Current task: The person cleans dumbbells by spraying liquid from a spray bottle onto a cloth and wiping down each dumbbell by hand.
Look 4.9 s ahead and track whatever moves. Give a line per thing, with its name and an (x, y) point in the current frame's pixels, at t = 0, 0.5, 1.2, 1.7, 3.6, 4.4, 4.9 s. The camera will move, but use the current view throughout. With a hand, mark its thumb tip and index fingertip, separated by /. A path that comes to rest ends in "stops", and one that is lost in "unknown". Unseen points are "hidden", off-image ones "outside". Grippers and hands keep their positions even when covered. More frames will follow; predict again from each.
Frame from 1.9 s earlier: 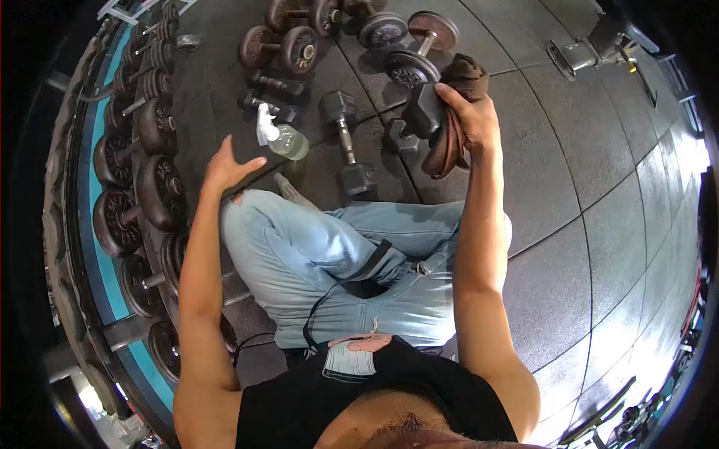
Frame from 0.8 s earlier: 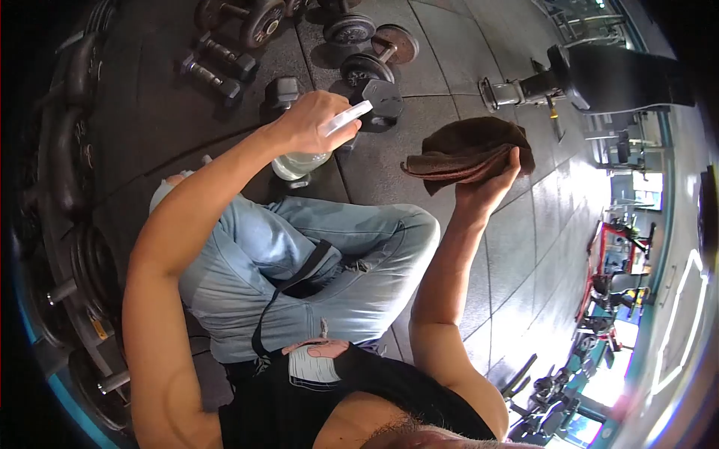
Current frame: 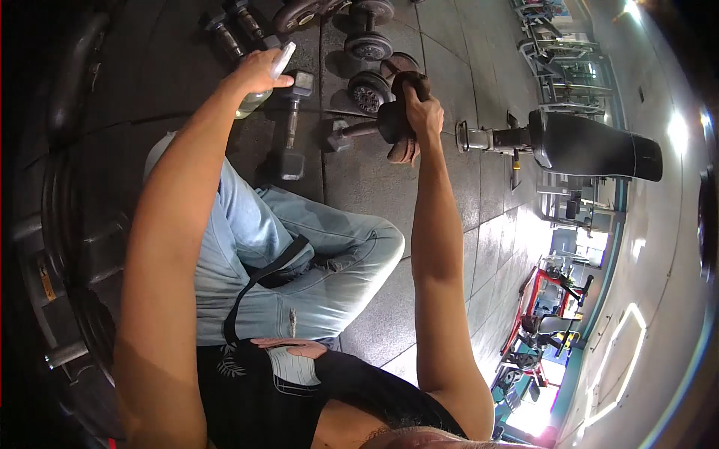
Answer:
clear spray bottle with white trigger: (258, 90) (243, 90) stops
brown cloth: (407, 116) (397, 105) (383, 104) (446, 128) (396, 148) (390, 182) (458, 248)
black hex dumbbell: (363, 129) (351, 128) (365, 131) (391, 108) (350, 145) (324, 128) (386, 179)
left hand: (289, 82)/(282, 56) (306, 121)/(314, 66) (359, 143)/(354, 137) (395, 134)/(382, 128) (368, 153)/(361, 144) (346, 149)/(341, 137) (389, 186)/(389, 182)
right hand: (406, 83)/(417, 96) (393, 70)/(411, 87) (369, 111)/(385, 86) (431, 116)/(467, 118) (370, 140)/(389, 114) (422, 183)/(404, 173) (478, 277)/(473, 260)

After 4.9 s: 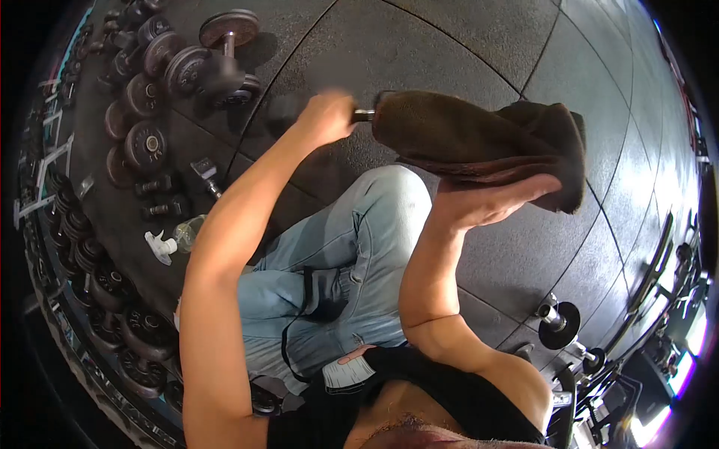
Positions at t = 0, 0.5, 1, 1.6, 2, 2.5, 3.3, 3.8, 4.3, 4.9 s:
clear spray bottle with white trigger: (180, 237) (180, 237) (180, 237) (180, 237) (180, 237) (186, 235) (211, 278) (183, 230) (189, 226) (189, 226)
brown cloth: (483, 146) (400, 127) (368, 121) (356, 121) (340, 132) (343, 135) (341, 135) (142, 225) (169, 191) (166, 208)
black hex dumbbell: (343, 114) (377, 60) stops
black hex dumbbell: (216, 189) (216, 189) (233, 202) (217, 170) (218, 170) (218, 170) (218, 170) (218, 170) (223, 174) (231, 160)
left hand: (351, 119)/(347, 114) (271, 100)/(256, 91) (230, 181)/(231, 190) (227, 149)/(234, 157) (210, 222)/(201, 223) (164, 221)/(161, 223) (194, 241)/(181, 224) (172, 215)/(169, 215) (240, 203)/(208, 192) (231, 174)/(219, 166)
right hand: (563, 197)/(545, 135) (463, 120)/(455, 101) (408, 99)/(404, 85) (381, 95)/(388, 80) (361, 97)/(369, 84) (361, 102)/(374, 83) (355, 99)/(368, 83) (147, 230)/(125, 198) (140, 205)/(156, 164) (169, 223)/(163, 197)

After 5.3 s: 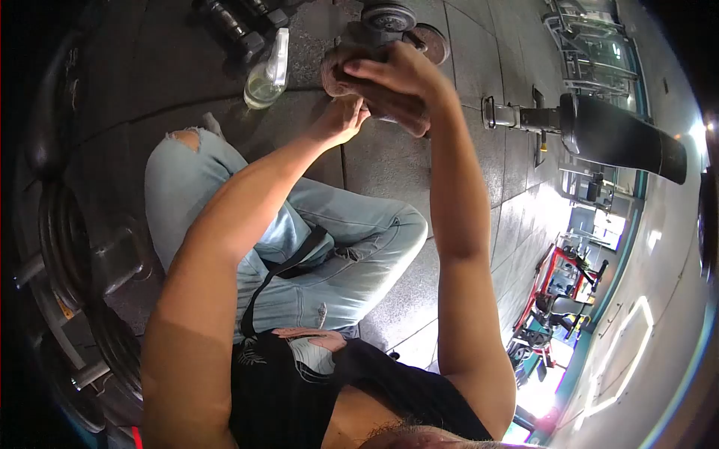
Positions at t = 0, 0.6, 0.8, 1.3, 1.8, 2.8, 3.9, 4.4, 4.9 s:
clear spray bottle with white trigger: (265, 79) (265, 79) (265, 79) (265, 79) (265, 79) (281, 79) hidden (297, 97) (297, 97)
brown cloth: (374, 84) (407, 114) (377, 75) (388, 66) (406, 115) (413, 160) hidden (357, 120) (337, 120)
black hex dumbbell: (368, 103) (371, 97) (365, 100) (378, 104) (372, 98) (346, 110) hidden hidden (369, 111)
left hand: (364, 114)/(366, 100) (368, 120)/(375, 99) (364, 109)/(367, 90) (363, 114)/(366, 95) (371, 116)/(382, 103) (310, 76)/(285, 48) unknown
right hand: (360, 73)/(370, 73) (393, 107)/(419, 98) (357, 96)/(397, 73) (384, 45)/(370, 54) (406, 111)/(428, 106) (451, 156)/(434, 141) unknown

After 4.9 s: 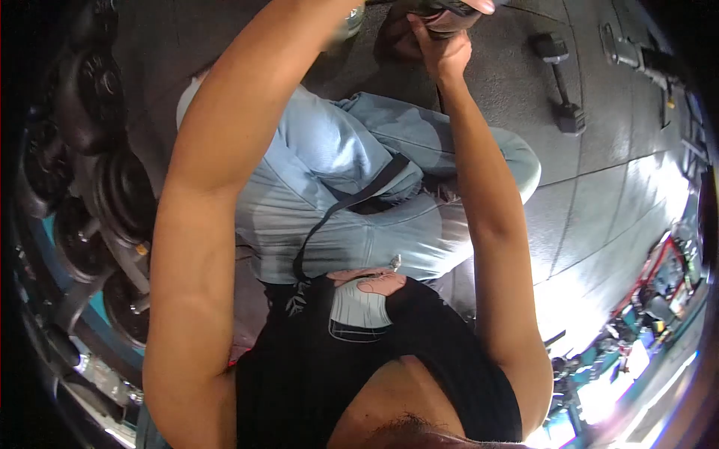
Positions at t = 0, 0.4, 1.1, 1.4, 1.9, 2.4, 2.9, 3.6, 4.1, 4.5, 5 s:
clear spray bottle with white trigger: (348, 22) (348, 22) (348, 22) (348, 22) (348, 22) (348, 22) (348, 22) (348, 22) outside (360, 62) (322, 13)
brown cloth: (413, 31) (440, 44) (436, 38) (405, 39) (429, 61) (484, 67) (580, 126) outside (572, 51) (588, 95) outside
black hex dumbbell: (447, 16) (469, 11) (467, 18) (463, 15) (456, 10) (490, 38) (501, 44) (439, 30) (428, 13) stops
left hand: (483, 7)/outside (479, 4)/outside (493, 2)/outside (497, 6)/outside (482, 18)/outside (569, 119)/(639, 104) outside (365, 20)/(305, 12) outside (415, 24)/outside outside
right hand: (416, 17)/(445, 15) (426, 38)/(453, 37) (450, 25)/(450, 18) (425, 46)/(424, 31) (438, 55)/(424, 53) (523, 64)/(487, 27) (575, 121)/(581, 97) (460, 14)/outside (572, 42)/(567, 31) (595, 86)/(588, 76) outside

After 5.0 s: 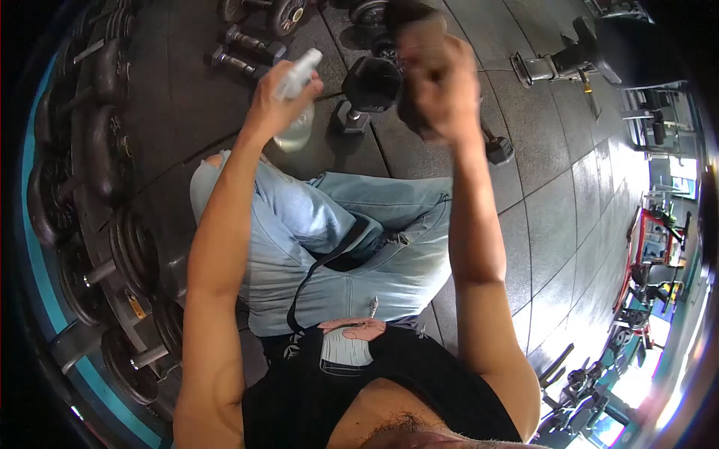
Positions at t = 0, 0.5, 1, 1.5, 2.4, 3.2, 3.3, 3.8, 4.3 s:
clear spray bottle with white trigger: (294, 110) (283, 86) (286, 100) stops
brown cloth: (420, 62) (360, 54) (385, 57) (346, 85) (360, 67) (417, 67) (418, 67) (391, 77) (426, 116)
black hex dumbbell: (363, 99) (361, 107) (365, 99) (379, 108) (373, 107) (385, 91) (383, 91) (379, 105) hidden
left hand: (320, 84)/(312, 70) (304, 82)/(281, 75) (364, 128)/(350, 101) (372, 110)/(376, 96) (382, 102)/(374, 93) (383, 114)/(381, 100) (385, 109)/(382, 98) (385, 116)/(381, 111) (412, 133)/(416, 112)
right hand: (407, 64)/(425, 36) (345, 39)/(376, 36) (369, 31)/(385, 41) (335, 74)/(340, 65) (344, 88)/(360, 51) (436, 64)/(427, 62) (433, 70)/(429, 70) (382, 59)/(385, 56) (466, 118)/(449, 115)

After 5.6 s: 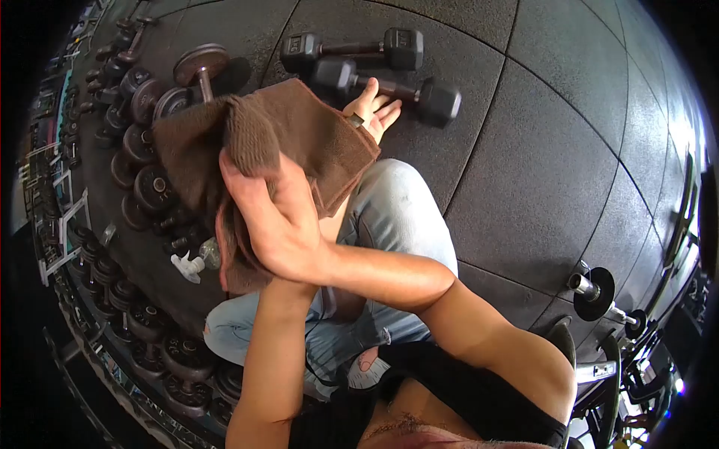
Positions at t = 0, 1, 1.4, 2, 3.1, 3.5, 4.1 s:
brown cloth: (264, 157) (163, 237) (111, 318) (353, 247) (257, 156) (274, 138) (263, 139)
black hex dumbbell: (385, 90) (370, 95) stops
small black hex dumbbell: (182, 242) (182, 242) (182, 242) (182, 242) (182, 242) (177, 242) (151, 254)
left hand: (373, 85)/(377, 90) (90, 255)/(87, 235) (113, 347)/(107, 316) (289, 238)/(298, 229) (153, 287)/(148, 282) (180, 232)/(191, 235) (157, 245)/(158, 246)
right hand: (229, 169)/(219, 160) (120, 156)/(97, 144) (88, 332)/(52, 255) (387, 219)/(378, 183) (258, 124)/(258, 121) (271, 111)/(274, 109) (254, 115)/(261, 109)

